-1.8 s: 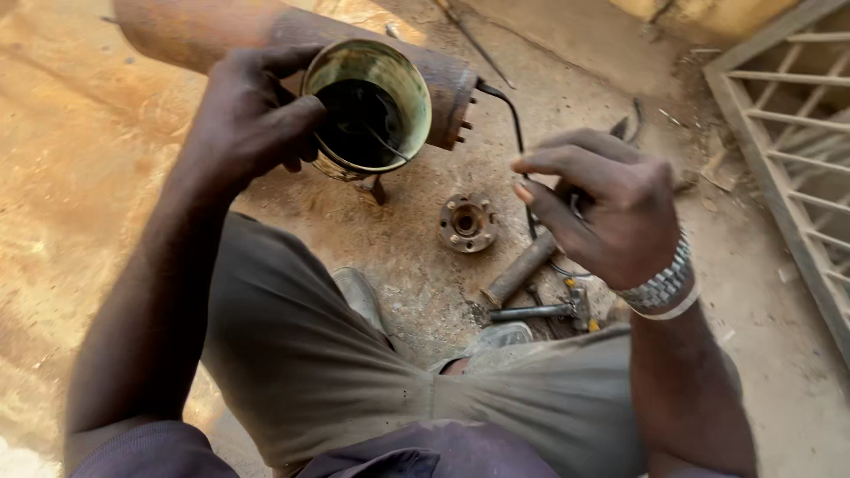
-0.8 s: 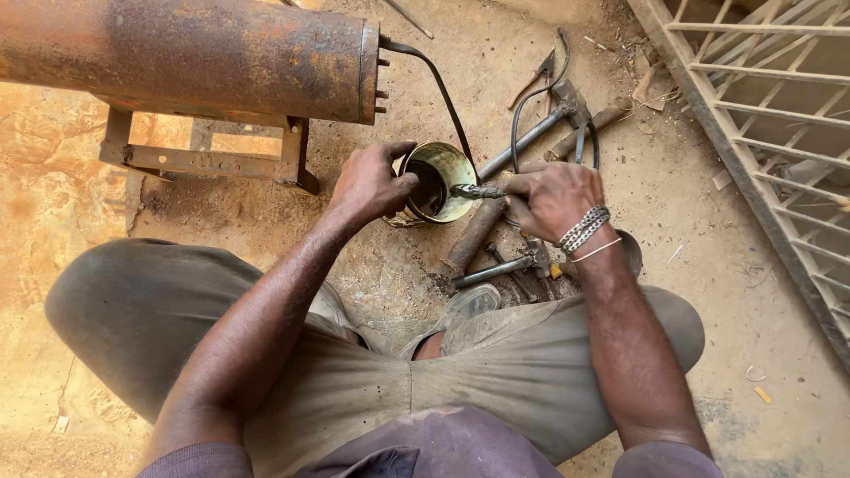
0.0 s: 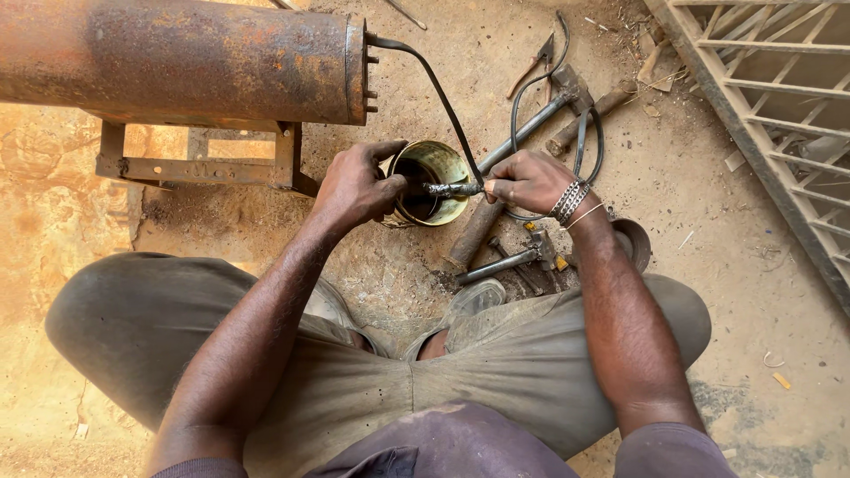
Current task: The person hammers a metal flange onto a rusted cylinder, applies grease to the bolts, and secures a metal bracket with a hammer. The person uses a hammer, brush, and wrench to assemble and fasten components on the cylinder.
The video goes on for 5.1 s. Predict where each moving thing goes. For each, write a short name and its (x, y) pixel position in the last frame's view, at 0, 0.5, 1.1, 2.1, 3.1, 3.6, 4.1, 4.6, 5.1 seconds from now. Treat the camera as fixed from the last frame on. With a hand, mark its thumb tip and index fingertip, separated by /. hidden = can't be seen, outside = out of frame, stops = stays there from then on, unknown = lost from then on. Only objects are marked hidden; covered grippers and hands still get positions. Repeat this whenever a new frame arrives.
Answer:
open grease can: (428, 183) (418, 183) (418, 184) (405, 196) (388, 221) (387, 222) (386, 229) (382, 233) (382, 235)
grease applicator brush: (454, 190) (463, 185) (490, 174) (478, 143) (418, 107) (432, 109) (431, 89) (407, 122) (410, 121)
left hand: (396, 183)/(400, 143) (387, 181)/(395, 138) (386, 184)/(392, 141) (371, 197)/(379, 154) (359, 224)/(374, 184) (360, 224)/(375, 182) (358, 230)/(372, 192) stops
right hand: (498, 190)/(503, 201) (499, 182)/(517, 203) (520, 166)/(531, 187) (512, 131)/(520, 133) (452, 103)/(460, 99) (461, 109)/(469, 107) (466, 103)/(469, 107) (440, 122)/(446, 125) (443, 121)/(451, 122)

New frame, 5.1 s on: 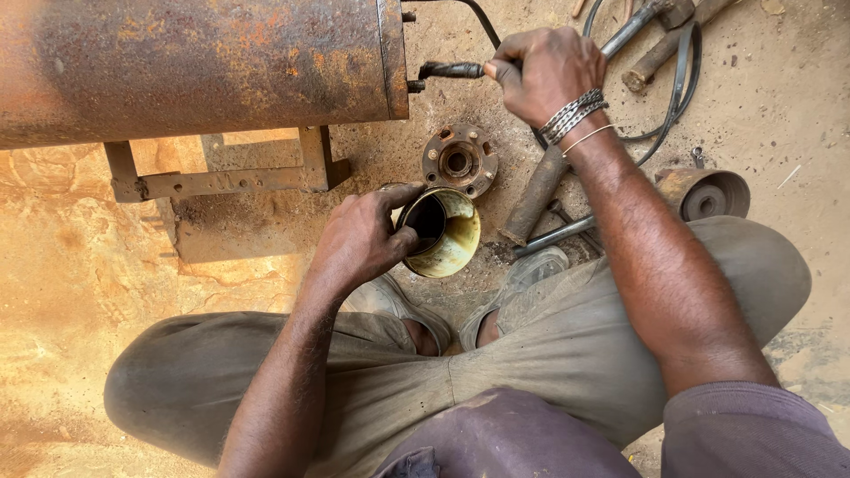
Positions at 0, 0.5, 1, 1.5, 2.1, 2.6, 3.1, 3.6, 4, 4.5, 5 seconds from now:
open grease can: (438, 232) (431, 233) (433, 232) (433, 232) (436, 219) (437, 226) outside (163, 363) (171, 364) (187, 365) (219, 366)
grease applicator brush: (454, 70) (437, 24) (451, 34) hidden hidden (441, 185) hidden hidden hidden hidden hidden
large rusted cylinder: (197, 69) (197, 69) (197, 69) (197, 69) (197, 69) (197, 69) (197, 69) (197, 69) (197, 69) (142, 15) (107, 53)
left hand: (409, 237)/(419, 186) (402, 236)/(412, 186) (404, 236)/(414, 186) (400, 237)/(414, 186) (398, 224)/(408, 171) (371, 223)/(372, 159) outside (206, 331)/(214, 319) (43, 204)/outside (383, 126)/outside (386, 73)/outside
right hand: (496, 65)/(506, 64) (479, 37)/(478, 33) (501, 37)/(499, 36) (502, 14)/(518, 14) unknown

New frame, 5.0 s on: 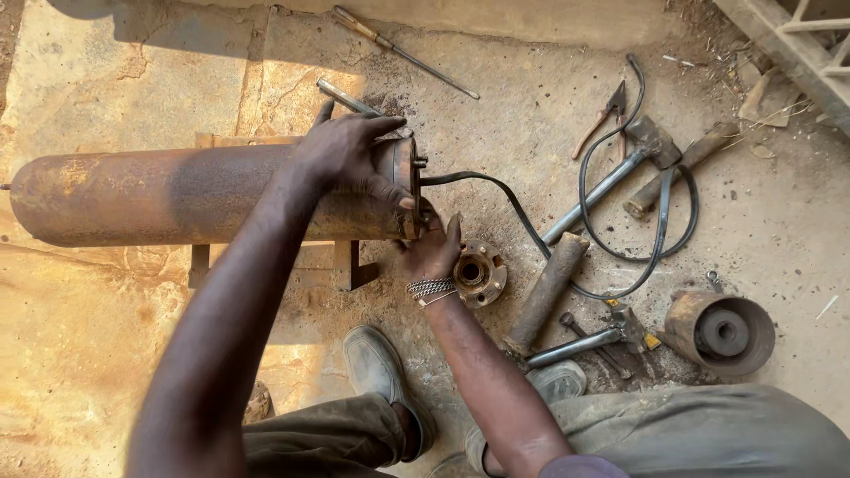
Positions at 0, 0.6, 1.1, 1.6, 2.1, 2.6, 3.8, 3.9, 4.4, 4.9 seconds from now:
large rusted cylinder: (212, 195) (223, 204) (201, 241) stops
long black cable: (624, 293) (621, 214) (817, 267) (741, 291) (318, 160) (267, 209) (456, 252) (457, 253) (119, 291) (208, 329)
left hand: (408, 205)/(404, 125) (379, 158)/(366, 133) (520, 253)/(514, 187) (594, 288)/(609, 229) (34, 120)/(119, 208) outside/(1, 373) (406, 286)/(375, 270) (381, 292)/(350, 275) (33, 242)/outside (140, 343)/(29, 289)
right hand: (466, 206)/(430, 195) (621, 217)/(635, 238) outside outside (667, 335)/(657, 352) (515, 449)/(512, 436) (602, 273)/(611, 263) (598, 276)/(605, 265) (565, 300)/(573, 301) (472, 309)/(475, 304)

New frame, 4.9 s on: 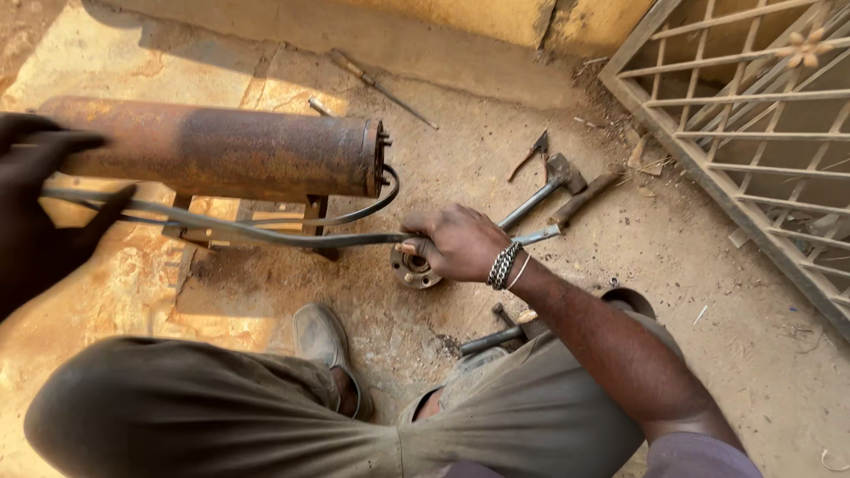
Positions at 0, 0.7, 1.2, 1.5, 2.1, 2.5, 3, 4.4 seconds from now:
long black cable: (199, 223) (195, 170) (182, 190) (170, 210) (125, 227) (305, 237) (156, 248) (160, 216)
round rusty metal flange: (416, 266) (416, 266) (416, 266) (416, 260) (471, 236) (583, 265) (517, 248) (505, 224)
left hand: (164, 184)/(110, 116) (349, 208)/(323, 221) (341, 181)/(334, 189) (321, 158)/(305, 175) (297, 145)/(288, 155) (306, 154)/(294, 164) (403, 192)/(421, 214) (393, 234)/(364, 248)
right hand: (412, 248)/(416, 247) (421, 238)/(432, 250) (475, 158)/(455, 169) (404, 301)/(416, 276) (495, 211)/(497, 219) (695, 260)/(653, 221) (577, 242)/(532, 217) (527, 242)/(534, 225)

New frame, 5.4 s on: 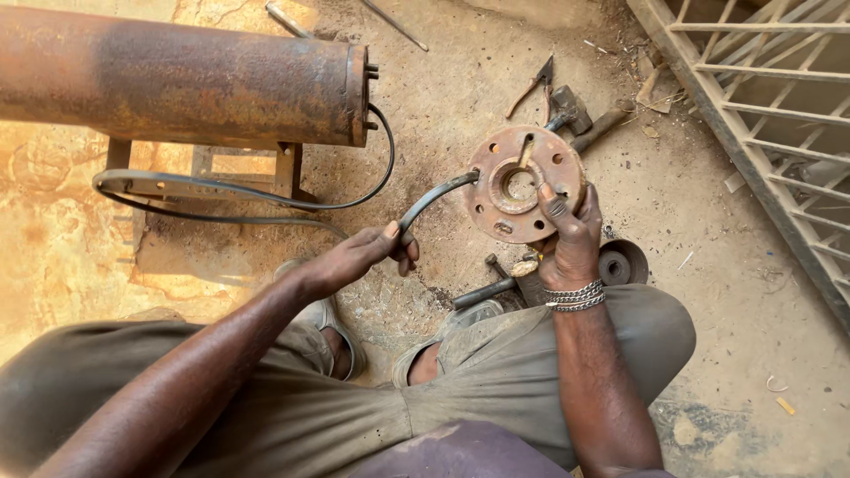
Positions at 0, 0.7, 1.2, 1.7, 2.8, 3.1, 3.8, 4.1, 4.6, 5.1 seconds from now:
long black cable: (100, 179) (100, 179) (98, 180) (101, 181) (605, 208) (677, 174) (632, 136) (638, 120) stops
round rusty metal flange: (523, 183) (495, 210) (467, 202) (422, 225) (607, 191) (553, 163) (566, 148) (552, 138) (430, 130) (419, 118)
left hand: (396, 220)/(415, 255) (421, 235)/(427, 150) (489, 268)/(444, 132) (438, 295)/(401, 135) (592, 296)/(601, 62) (570, 207)/(539, 78) (448, 122)/(424, 135) (423, 119)/(423, 118) (391, 158)/(420, 140) (393, 149)/(409, 130)
right hand: (543, 192)/(559, 173) (527, 217)/(531, 188) (461, 233)/(476, 196) (452, 196)/(445, 214) (633, 173)/(600, 189) (782, 207)/(790, 204) (572, 155)/(621, 133) (548, 152)/(605, 126) (424, 135)/(476, 104) (400, 123)/(460, 92)

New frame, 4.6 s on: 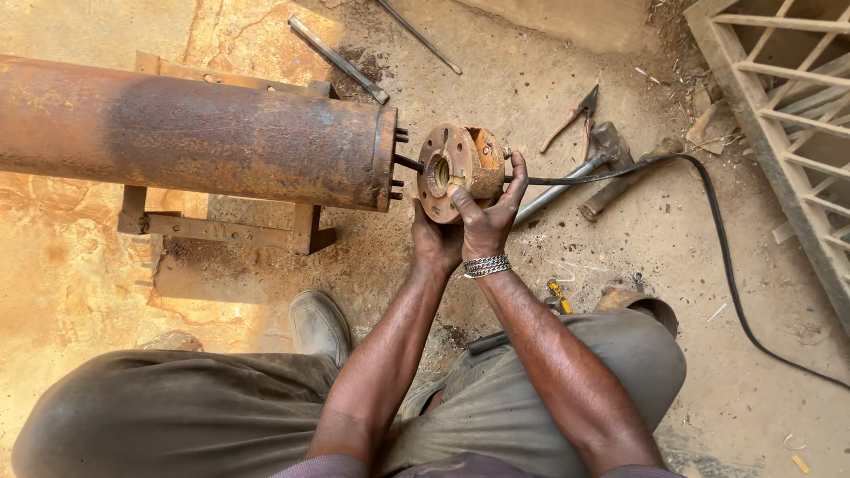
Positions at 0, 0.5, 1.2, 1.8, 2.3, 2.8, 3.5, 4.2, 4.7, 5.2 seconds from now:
round rusty metal flange: (460, 173) (449, 160) (447, 157) (436, 156) (427, 141) (423, 154) (417, 168) (413, 180) (413, 177) (417, 168)
small metal-handled hammer: (489, 343) (489, 343) (489, 343) (489, 343) (489, 343) (489, 343) (489, 343) (519, 338) (602, 344) (474, 243)
left hand: (416, 195)/(448, 175) (418, 184)/(436, 163) (416, 177)/(436, 157) (415, 181)/(432, 167) (413, 217)/(421, 195) (361, 216)/(410, 191) unknown
right hand: (454, 189)/(513, 152) (429, 178)/(497, 139) (442, 169)/(500, 135) (453, 166)/(490, 136) (440, 155)/(480, 122) (441, 149)/(476, 114) (569, 210)/(542, 196) (509, 303)/(504, 309) (546, 322)/(547, 298) (449, 238)/(466, 219)

